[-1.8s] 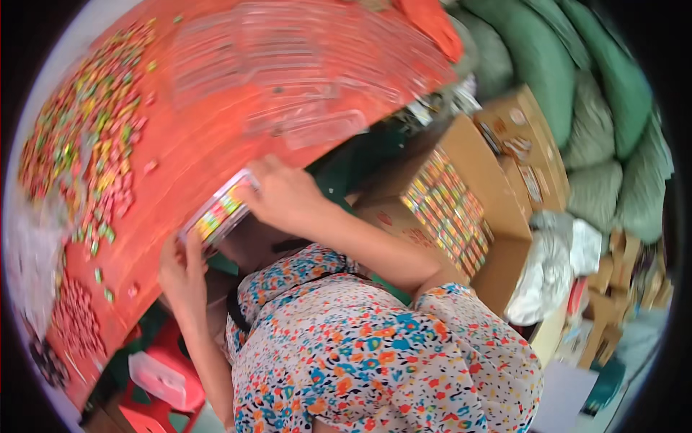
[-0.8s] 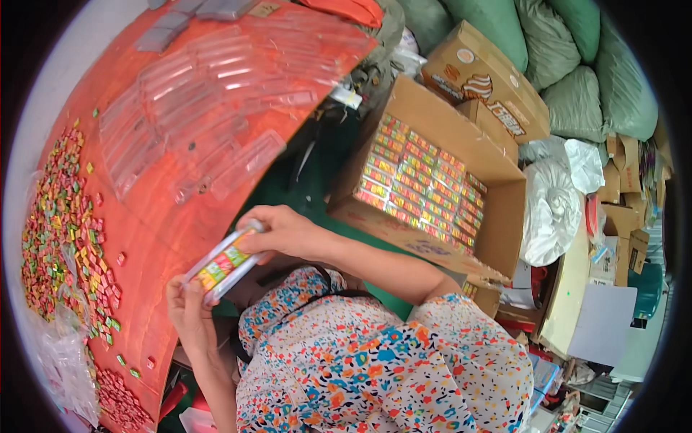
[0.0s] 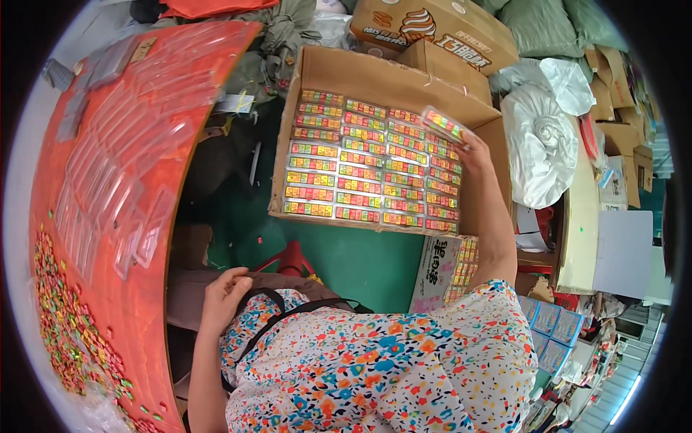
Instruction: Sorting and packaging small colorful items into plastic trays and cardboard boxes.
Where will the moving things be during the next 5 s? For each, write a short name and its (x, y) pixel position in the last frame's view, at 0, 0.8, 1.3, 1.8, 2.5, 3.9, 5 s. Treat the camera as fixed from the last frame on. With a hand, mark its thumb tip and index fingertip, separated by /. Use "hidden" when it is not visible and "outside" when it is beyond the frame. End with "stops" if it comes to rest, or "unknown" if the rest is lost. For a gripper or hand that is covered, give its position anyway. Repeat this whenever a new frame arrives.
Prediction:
clear plastic pack of colorful candies: (446, 127) (442, 141) (436, 143) (442, 139) (437, 136) hidden hidden
clear plastic tray: (155, 227) (155, 227) (155, 227) (155, 227) (155, 227) (150, 244) (157, 275)
clear plastic tray: hidden hidden hidden hidden hidden (144, 228) (150, 252)
left hand: (246, 280)/(244, 271) (241, 276)/(235, 271) (242, 275)/(235, 270) (241, 276)/(235, 270) (242, 274)/(234, 269) (149, 250)/(128, 240) (170, 239)/(133, 230)
right hand: (461, 131)/(457, 130) (451, 144)/(451, 141) (445, 144)/(435, 132) (457, 143)/(455, 138) (446, 136)/(453, 136) (194, 213)/(170, 225) (127, 197)/(113, 202)

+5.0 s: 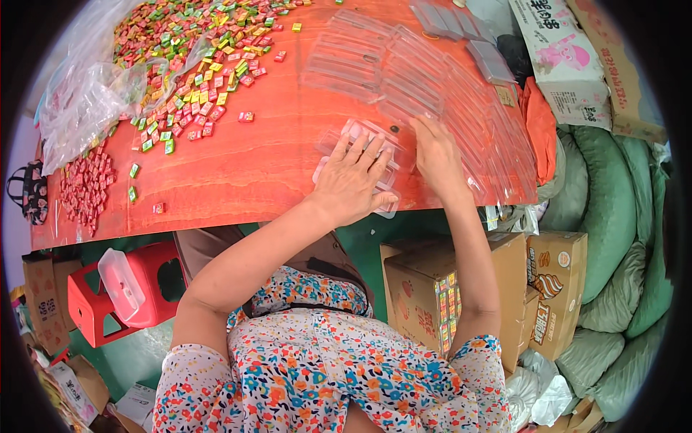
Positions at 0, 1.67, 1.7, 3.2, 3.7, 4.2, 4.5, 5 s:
clear plastic tray: (357, 189) (262, 168) stops
clear plastic tray: (357, 162) (274, 135) stops
large clear plastic bag: (89, 92) (69, 116) (70, 118) (72, 163) stops
left hand: (393, 197)/(386, 147) (143, 88)/(134, 89) (141, 95)/(134, 101) (206, 193)/(149, 165) (194, 119)/(154, 99) (186, 193)/(157, 159) (222, 205)/(180, 164) (203, 203)/(186, 179)
right hand: (419, 139)/(412, 121) (141, 51)/(139, 49) (138, 53)/(134, 52) (186, 159)/(171, 150) (172, 114)/(166, 102) (220, 150)/(207, 134) (292, 188)/(270, 148) (253, 180)/(248, 156)

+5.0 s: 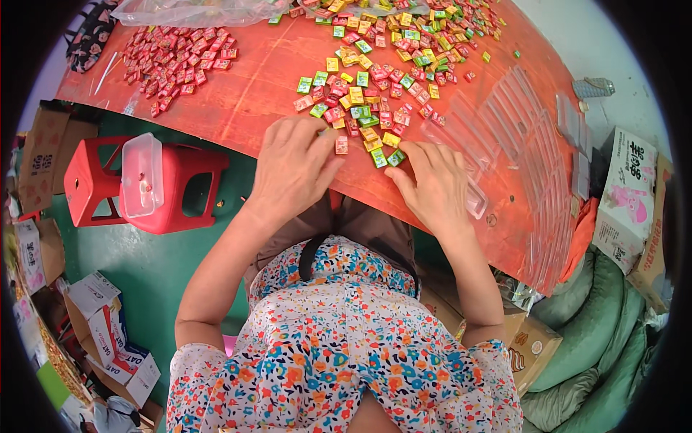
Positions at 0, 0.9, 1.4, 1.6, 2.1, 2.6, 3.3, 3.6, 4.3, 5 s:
row of red, green and yellow candies: hidden hidden (368, 165) (367, 164) (371, 163) (370, 164) (367, 163) (366, 164) (371, 163) (466, 187)
left hand: (333, 161)/(334, 127) (368, 179)/(367, 156) (349, 175)/(345, 158) (349, 178)/(340, 164) (355, 139)/(355, 118) (339, 146)/(339, 135) (338, 181)/(338, 157) (341, 180)/(341, 146) (348, 177)/(348, 145) (439, 182)/(448, 166)
right hand: (395, 170)/(405, 147) (406, 126)/(401, 107) (373, 181)/(376, 153) (385, 178)/(388, 151) (400, 137)/(402, 120) (404, 170)/(400, 153) (392, 145)/(387, 129) (418, 159)/(419, 139) (399, 180)/(398, 148) (462, 204)/(473, 186)

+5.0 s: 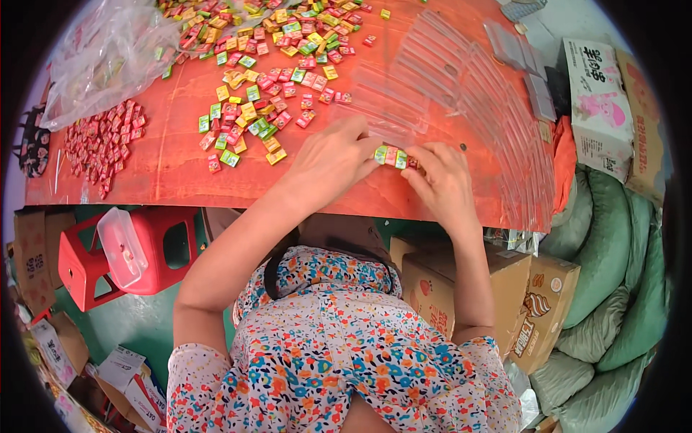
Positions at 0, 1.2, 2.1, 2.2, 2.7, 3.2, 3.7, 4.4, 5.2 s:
row of red, green and yellow candies: (390, 157) hidden (378, 177) stops
left hand: (370, 161)/(374, 141) (402, 222)/(403, 150) (285, 174)/(273, 129) (284, 179)/(274, 134) (275, 198)/(261, 175) (275, 185)/(263, 165) (301, 189)/(291, 160) (290, 189)/(274, 182) (302, 182)/(290, 166)
right hand: (407, 173)/(411, 151) (394, 206)/(413, 156) (311, 151)/(293, 137) (313, 159)/(294, 146) (289, 186)/(287, 165) (308, 149)/(304, 133) (338, 148)/(336, 131) (332, 160)/(332, 141) (322, 167)/(315, 144)

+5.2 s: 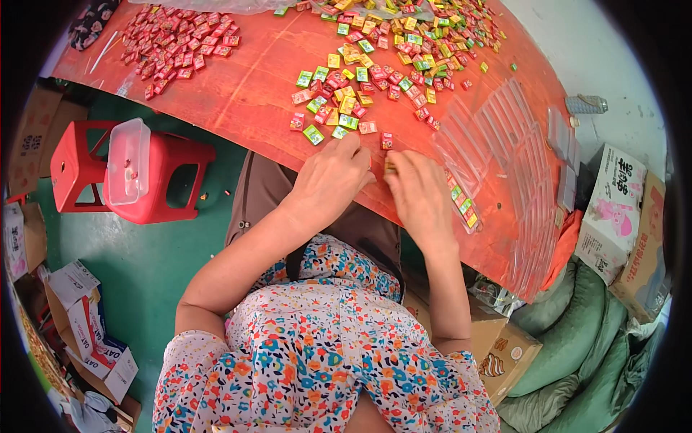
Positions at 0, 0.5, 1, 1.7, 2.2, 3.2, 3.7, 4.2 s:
left hand: (365, 178)/(361, 158) (341, 138)/(346, 126) (344, 140)/(348, 131) (337, 159)/(329, 154) (327, 170)/(335, 144) (295, 147)/(302, 122) (338, 184)/(335, 156) (342, 182)/(337, 158)
right hand: (390, 173)/(397, 150) (378, 132)/(371, 116) (398, 166)/(403, 156) (403, 166)/(407, 154) (376, 179)/(378, 152) (324, 160)/(335, 143) (387, 177)/(385, 149) (374, 175)/(377, 149)

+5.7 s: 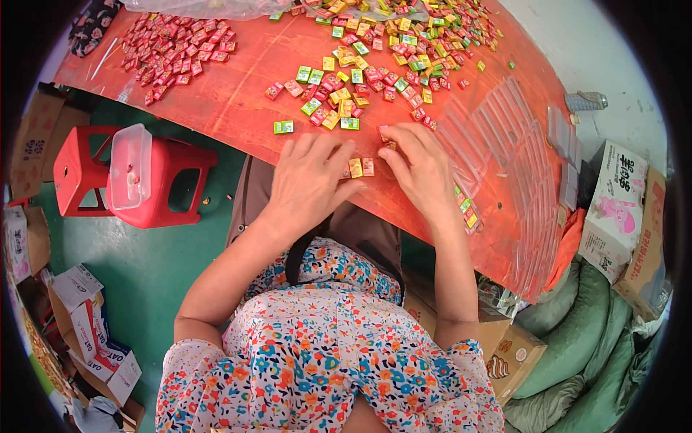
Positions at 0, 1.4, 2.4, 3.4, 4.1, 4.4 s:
row of yellow, red and green candies: (355, 168) (344, 168) (369, 169) (351, 168) (449, 159) (451, 161)
left hand: (356, 184)/(351, 148) (328, 186)/(321, 148) (375, 180)/(374, 156) (333, 181)/(336, 155) (433, 155)/(447, 140) (424, 178)/(451, 133)
right hand: (384, 150)/(387, 132) (373, 109)/(376, 95) (400, 163)/(403, 149) (367, 178)/(371, 159) (455, 179)/(465, 164) (454, 182)/(471, 163)

